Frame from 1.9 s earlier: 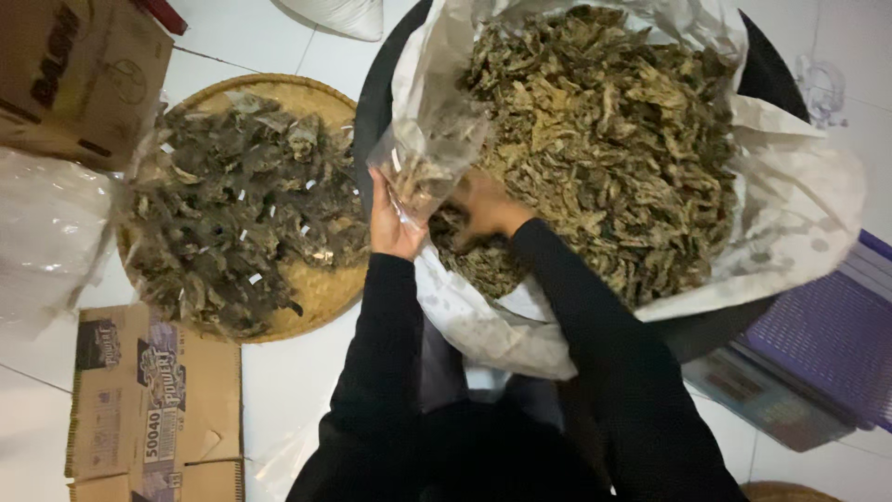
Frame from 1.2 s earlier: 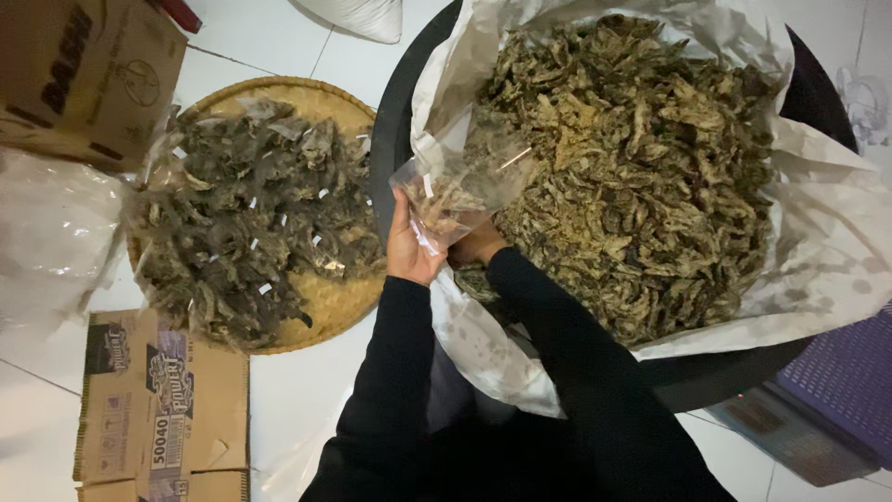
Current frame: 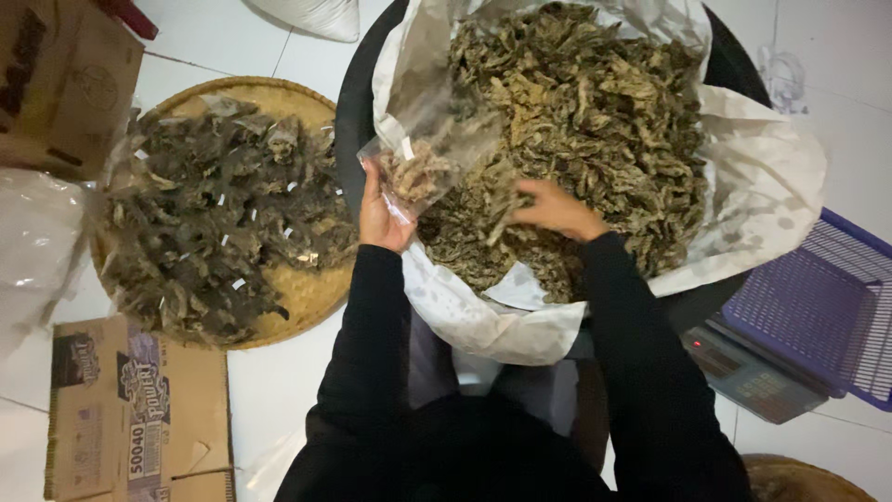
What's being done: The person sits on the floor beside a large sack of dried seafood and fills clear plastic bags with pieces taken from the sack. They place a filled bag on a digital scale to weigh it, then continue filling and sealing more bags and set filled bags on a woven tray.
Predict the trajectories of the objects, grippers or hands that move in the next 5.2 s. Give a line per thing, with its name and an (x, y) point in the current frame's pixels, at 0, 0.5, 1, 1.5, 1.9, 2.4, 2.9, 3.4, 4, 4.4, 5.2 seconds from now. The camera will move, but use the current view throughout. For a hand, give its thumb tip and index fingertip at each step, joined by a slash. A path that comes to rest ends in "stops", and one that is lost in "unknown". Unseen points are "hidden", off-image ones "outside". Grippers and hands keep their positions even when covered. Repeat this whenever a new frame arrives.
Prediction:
clear plastic bag with white label: (425, 163) (468, 167) (477, 165) (499, 164) (505, 171) (510, 163) (495, 162) (510, 175) (507, 170) (517, 185) (510, 171)
handful of dried seafood pieces: (505, 206) (650, 95) (552, 113) (561, 137) (558, 145) (560, 125) (528, 139) hidden hidden hidden hidden
left hand: (367, 164)/(396, 150) (395, 164)/(418, 150) (409, 160)/(435, 148) (437, 167)/(454, 159) (444, 163)/(468, 158) (443, 164)/(463, 157) (431, 161)/(459, 149) (450, 161)/(477, 154) (467, 172)/(477, 155) (477, 177)/(478, 156) (458, 180)/(471, 170)
right hand: (509, 215)/(504, 189) (610, 133)/(629, 98) (533, 146)/(554, 91) (562, 163)/(575, 103) (572, 164)/(568, 140) (573, 73)/(599, 64) (556, 113)/(561, 106) (564, 138)/(568, 127) (555, 145)/(546, 123) (572, 197)/(553, 154) (615, 231)/(614, 214)

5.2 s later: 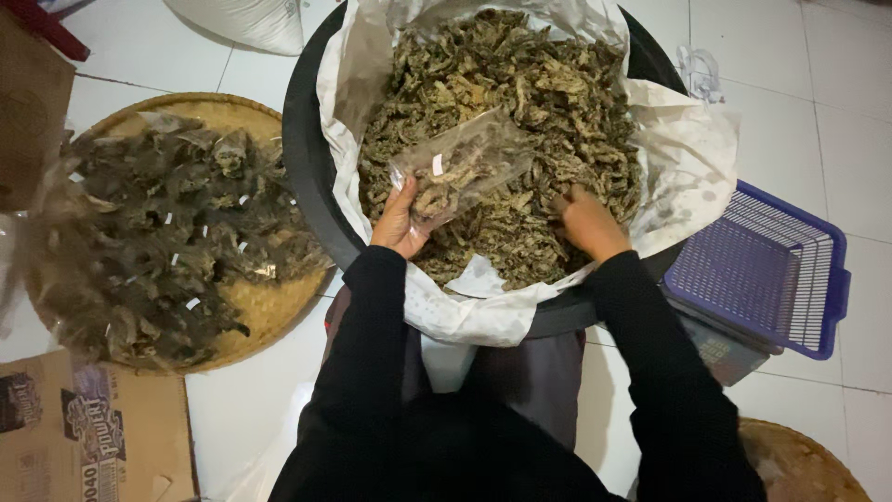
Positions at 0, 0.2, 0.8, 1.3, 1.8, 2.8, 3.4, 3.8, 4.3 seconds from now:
clear plastic bag with white label: (460, 167) (460, 168) (406, 142) (333, 165) (334, 166) (332, 156) (347, 146) (351, 146) (353, 142)
left hand: (411, 179)/(423, 169) (410, 178)/(419, 166) (364, 176)/(379, 157) (307, 203)/(326, 184) (308, 199)/(328, 179) (308, 194)/(328, 176) (320, 183)/(336, 171) stops
right hand: (564, 218)/(561, 202) (567, 202)/(575, 184) (527, 195)/(532, 171) (393, 187)/(387, 165) (373, 217)/(371, 205) (390, 235)/(380, 214) (465, 218)/(450, 212) (405, 266)/(402, 263) (412, 265)/(403, 261)

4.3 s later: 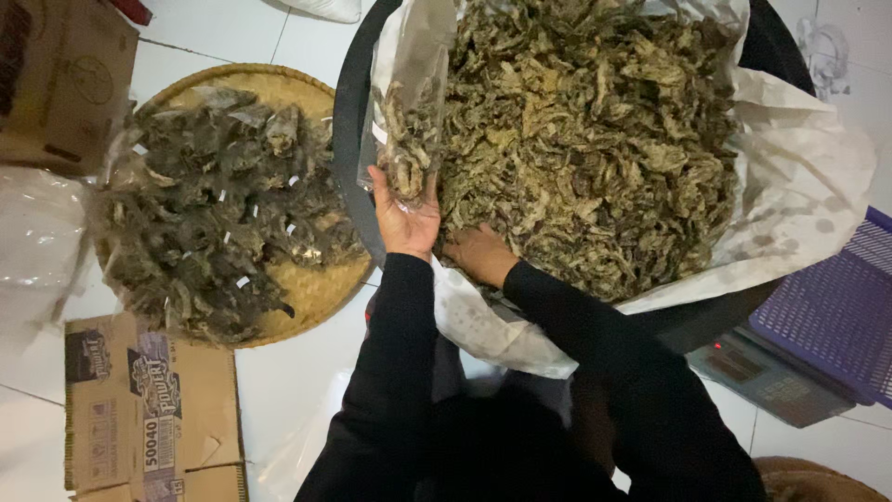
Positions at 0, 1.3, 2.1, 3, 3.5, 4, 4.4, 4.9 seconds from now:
clear plastic bag with white label: (407, 128) (529, 197) (545, 197) (526, 206) (538, 211) (538, 213) (509, 199) (459, 131)
left hand: (373, 170)/(392, 160) (488, 182)/(495, 165) (502, 189)/(499, 164) (495, 192)/(500, 160) (504, 203)/(508, 169) (510, 209)/(510, 181) (474, 186)/(482, 167) (414, 170)/(434, 149)
right hand: (458, 260)/(449, 253) (616, 201)/(617, 189) (649, 203)/(646, 189) (576, 224)/(559, 189) (595, 245)/(589, 219) (591, 238)/(568, 201) (561, 205)/(531, 181) (567, 118)/(562, 117)

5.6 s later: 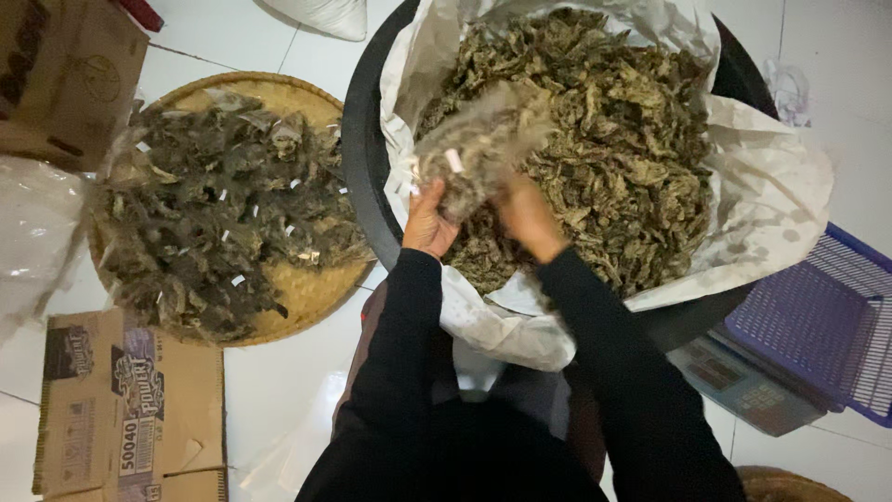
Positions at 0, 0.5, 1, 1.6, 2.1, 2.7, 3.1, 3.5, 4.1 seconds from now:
clear plastic bag with white label: (474, 151) (516, 192) (541, 202) (534, 220) (530, 232) (596, 275) outside (826, 361) (852, 391)
thin dried seafood strip: hidden (630, 192) (598, 198) hidden hidden hidden hidden hidden hidden
left hand: (440, 177)/(441, 161) (488, 199)/(477, 164) (500, 204)/(494, 182) (500, 201)/(507, 189) (497, 214)/(504, 192) (484, 197)/(506, 196) (474, 198)/(475, 188) (464, 195)/(462, 189) (457, 196)/(455, 193)
right hand: (499, 195)/(494, 182) (656, 212)/(671, 208) (627, 207)/(636, 203) (577, 222)/(576, 203) (585, 247)/(569, 204) (652, 236)/(665, 237) outside (874, 362)/(869, 374) (864, 372)/outside

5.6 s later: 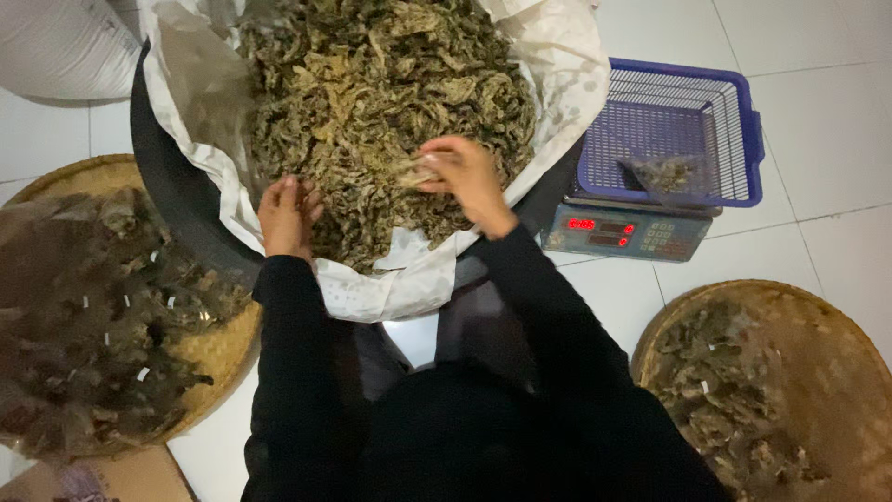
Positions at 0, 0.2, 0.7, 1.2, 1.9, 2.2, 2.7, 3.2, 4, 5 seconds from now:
clear plastic bag with white label: (666, 174) (666, 174) (666, 174) (666, 174) (667, 180) (633, 162) (633, 162) (633, 162) (621, 167) (410, 197)
small bunch of dried seafood: (417, 172) (504, 177) (702, 197) (734, 207) hidden hidden hidden hidden hidden hidden
left hand: (289, 181)/(293, 179) (289, 183)/(292, 180) (284, 189)/(284, 184) (284, 188)/(288, 184) (285, 187)/(285, 185) (284, 190)/(286, 186) (283, 189)/(285, 185) (282, 190)/(285, 186) (285, 190)/(288, 187) (367, 203)/(388, 185)
right hand: (428, 156)/(422, 148) (536, 172)/(530, 163) (722, 187)/(727, 178) (768, 200)/(777, 185) (729, 165)/(740, 154) (744, 210)/(750, 201) (713, 214)/(714, 210) (684, 183)/(689, 177) (635, 139)/(637, 141) (480, 184)/(477, 170)

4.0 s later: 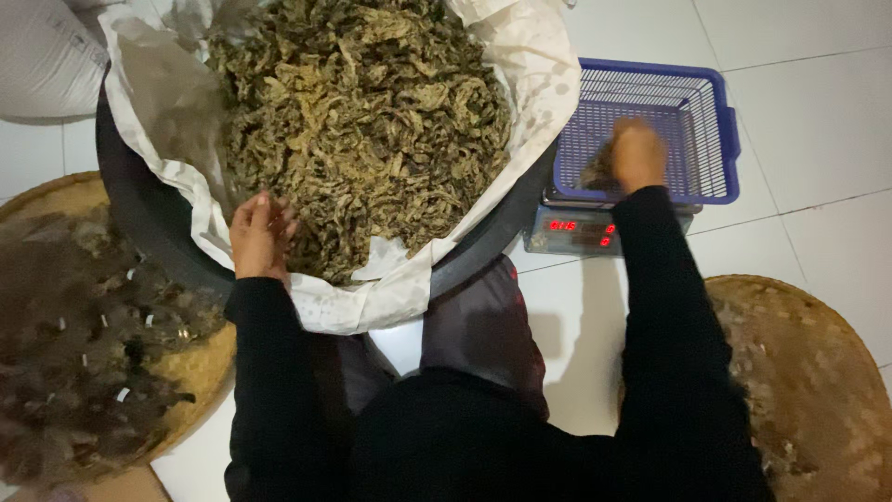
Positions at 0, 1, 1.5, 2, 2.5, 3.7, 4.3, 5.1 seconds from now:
clear plastic bag with white label: (602, 165) (384, 205) (347, 216) (357, 223) (362, 216) (344, 219) (341, 218) (334, 223)
left hand: (262, 200)/(266, 197) (343, 212)/(364, 192) (338, 215)/(349, 203) (348, 219)/(365, 207) (349, 218)/(361, 207) (330, 222)/(352, 208) (323, 224)/(350, 208) (342, 220)/(361, 206)
right hand: (616, 136)/(618, 138) (453, 189)/(449, 176) (425, 229)/(417, 214) (417, 242)/(423, 229) (441, 194)/(452, 202) (394, 214)/(402, 207) (425, 227)/(415, 217) (394, 234)/(401, 226)

